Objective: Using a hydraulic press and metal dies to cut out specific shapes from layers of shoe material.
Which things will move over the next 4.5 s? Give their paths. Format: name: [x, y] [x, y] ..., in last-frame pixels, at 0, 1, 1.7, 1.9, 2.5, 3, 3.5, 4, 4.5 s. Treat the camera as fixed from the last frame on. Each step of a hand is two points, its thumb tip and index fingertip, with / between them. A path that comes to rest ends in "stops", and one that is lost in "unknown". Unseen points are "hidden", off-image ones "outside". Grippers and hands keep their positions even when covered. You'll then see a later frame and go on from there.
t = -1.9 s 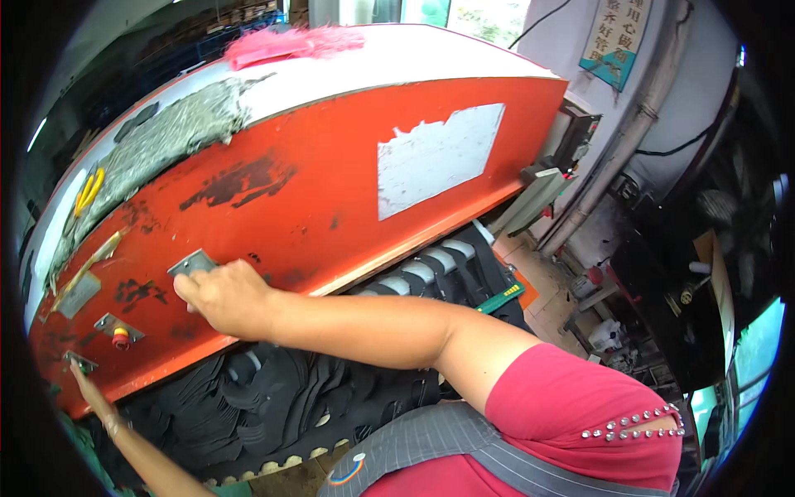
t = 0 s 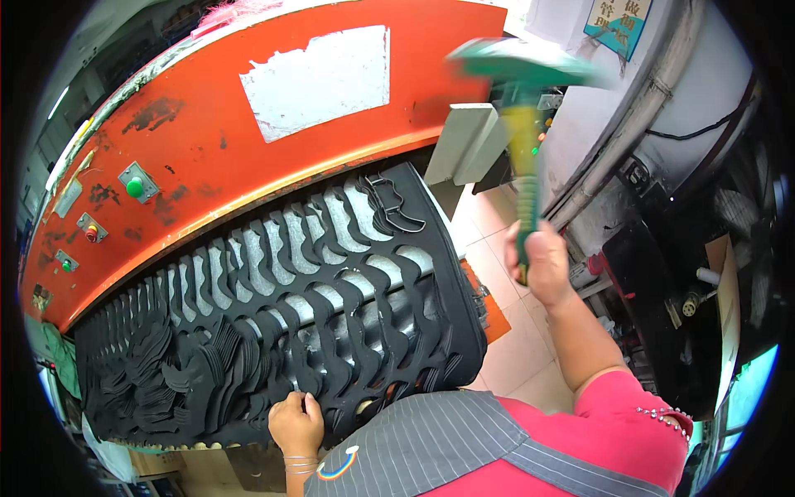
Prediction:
green and yellow hammer: [524, 147] [547, 201] [387, 367] [411, 353] stops
left hand: [308, 398]/[305, 403] [309, 401]/[306, 405] [290, 387]/[280, 380] [329, 361]/[322, 354] [404, 242]/[407, 236] [404, 249]/[405, 246] [401, 251]/[400, 248] [401, 250]/[405, 229] [378, 249]/[382, 242]
right hand: [531, 234]/[510, 240] [554, 261]/[532, 276] [434, 362]/[454, 341] [422, 267]/[425, 261] [415, 249]/[424, 248] [415, 254]/[424, 256] [409, 255]/[418, 257] [413, 253]/[415, 249] [440, 250]/[441, 252]

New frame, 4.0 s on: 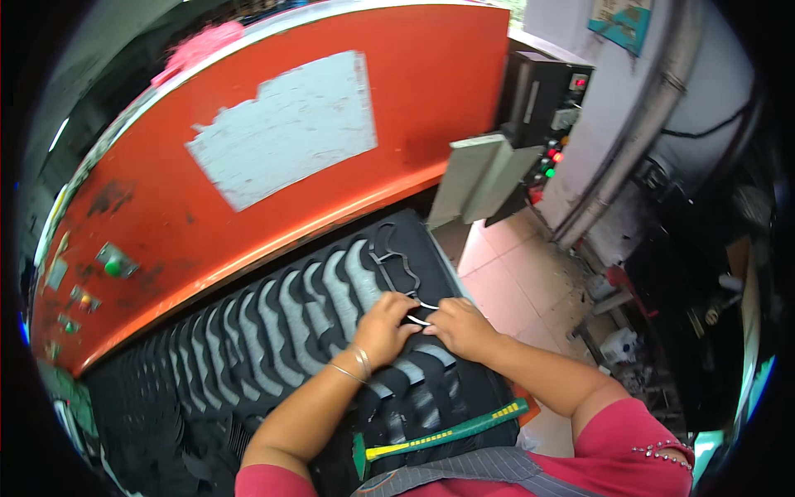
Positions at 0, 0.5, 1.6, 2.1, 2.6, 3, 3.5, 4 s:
curved metal cutting die: [399, 267] [407, 308] [348, 434] [345, 466] [332, 455] [320, 336] [342, 364] [342, 364]
small stack of black cut pieces: hidden hidden hidden hidden [301, 469] [169, 481] [230, 442] [230, 436]
left hand: [416, 328]/[417, 305] [390, 337]/[393, 322] [379, 452]/[363, 423] [378, 483]/[345, 450] [386, 491]/[328, 469] [206, 494]/[185, 492] [246, 473]/[218, 437] [234, 460]/[210, 418]
right hand: [429, 330]/[431, 325] [460, 333]/[461, 335] [396, 468]/[378, 418] [408, 488]/[376, 464] [386, 481]/[363, 470] [367, 375]/[343, 347] [314, 458]/[295, 422] [303, 457]/[297, 413]

